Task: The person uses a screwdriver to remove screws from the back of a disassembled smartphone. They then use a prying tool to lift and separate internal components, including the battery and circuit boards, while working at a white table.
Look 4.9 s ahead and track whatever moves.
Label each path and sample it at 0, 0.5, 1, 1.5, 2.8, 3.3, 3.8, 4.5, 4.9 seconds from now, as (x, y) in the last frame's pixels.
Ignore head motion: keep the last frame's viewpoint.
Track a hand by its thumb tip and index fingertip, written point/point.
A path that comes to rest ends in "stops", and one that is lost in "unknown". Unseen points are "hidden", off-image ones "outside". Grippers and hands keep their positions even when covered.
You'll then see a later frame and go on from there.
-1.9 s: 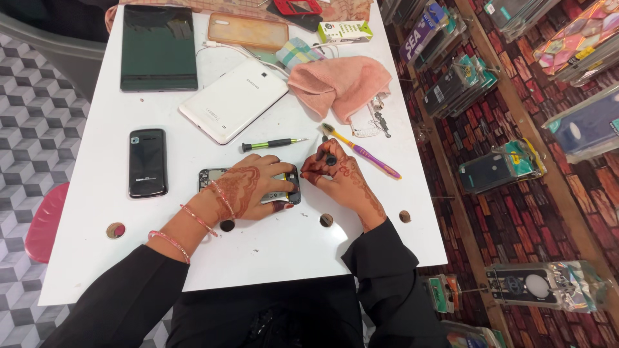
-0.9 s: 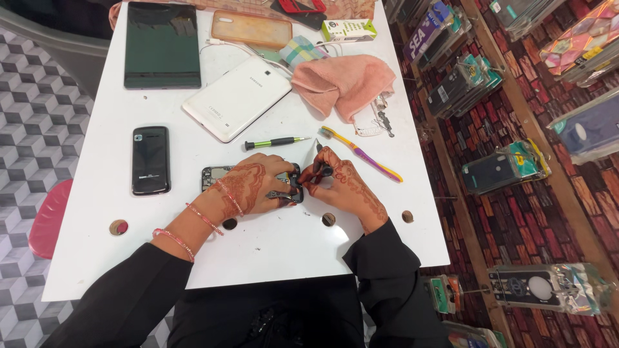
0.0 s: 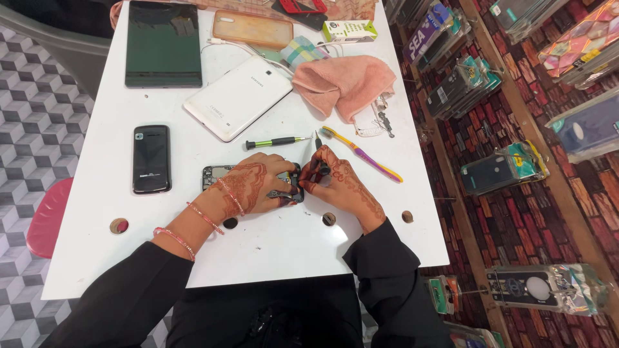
green and black screwdriver: (321, 155) (321, 153) (321, 153) (321, 153) (337, 145) (328, 156) (324, 160) (312, 164) (314, 164)
right hand: (302, 185)/(311, 167) (302, 180)/(313, 165) (301, 184)/(311, 162) (302, 184)/(310, 162) (329, 149)/(326, 143) (327, 155)/(347, 135) (322, 160)/(326, 151) (309, 175)/(320, 150) (313, 174)/(322, 151)

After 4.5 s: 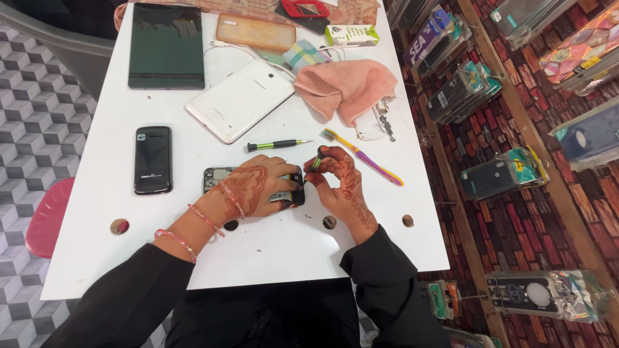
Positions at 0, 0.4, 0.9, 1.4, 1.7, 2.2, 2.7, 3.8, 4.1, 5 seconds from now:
disassembled smartphone: (254, 187) (255, 185) (255, 185) (254, 186) (255, 186) (256, 186) (254, 185) (248, 197) stops
green and black screwdriver: (314, 165) (316, 165) (316, 166) (317, 165) (318, 169) (324, 168) (314, 165) (316, 135) (294, 157) (296, 153)
left hand: (288, 206)/(294, 193) (290, 206)/(294, 192) (291, 206)/(295, 193) (291, 205)/(294, 192) (292, 206)/(296, 185) (274, 169)/(270, 164) (280, 186)/(276, 163) (287, 222)/(271, 180) (286, 221)/(272, 179) (277, 226)/(282, 171)
right hand: (311, 176)/(322, 152) (315, 175)/(325, 152) (313, 176)/(325, 155) (312, 175)/(326, 156) (303, 182)/(331, 156) (316, 175)/(336, 160) (309, 175)/(320, 154) (312, 144)/(313, 130) (293, 164)/(287, 152) (300, 157)/(295, 151)

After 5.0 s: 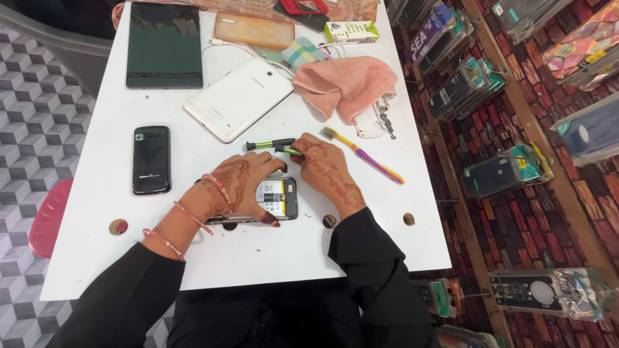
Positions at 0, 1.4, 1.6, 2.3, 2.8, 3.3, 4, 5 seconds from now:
green and black screwdriver: (294, 153) (287, 159) (287, 159) (314, 135) (307, 140) (304, 146) stops
left hand: (275, 226)/(279, 171) (268, 217)/(265, 177) (270, 217)/(266, 176) (277, 216)/(280, 174) (279, 223)/(275, 179) (289, 217)/(279, 177) stops
right hand: (298, 157)/(292, 151) (293, 168)/(287, 161) (297, 169)/(289, 163) (306, 133)/(307, 129) (309, 139)/(322, 120) (309, 144)/(318, 129) (307, 146)/(318, 130) (309, 145)/(313, 138)

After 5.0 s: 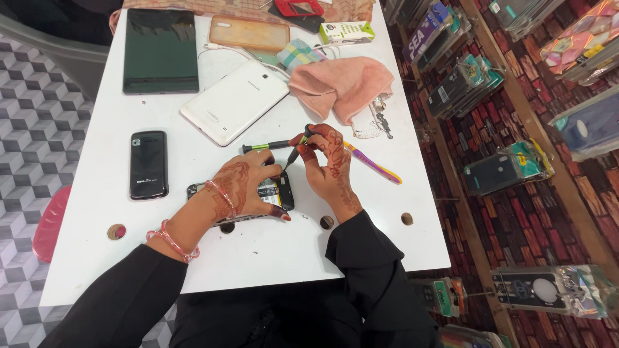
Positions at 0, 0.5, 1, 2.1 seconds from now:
left hand: (285, 223)/(277, 176) (284, 222)/(277, 174) (279, 219)/(273, 177) (272, 216)/(274, 173)
right hand: (303, 146)/(307, 139) (295, 152)/(299, 135) (295, 148)/(304, 135) (287, 159)/(295, 148)

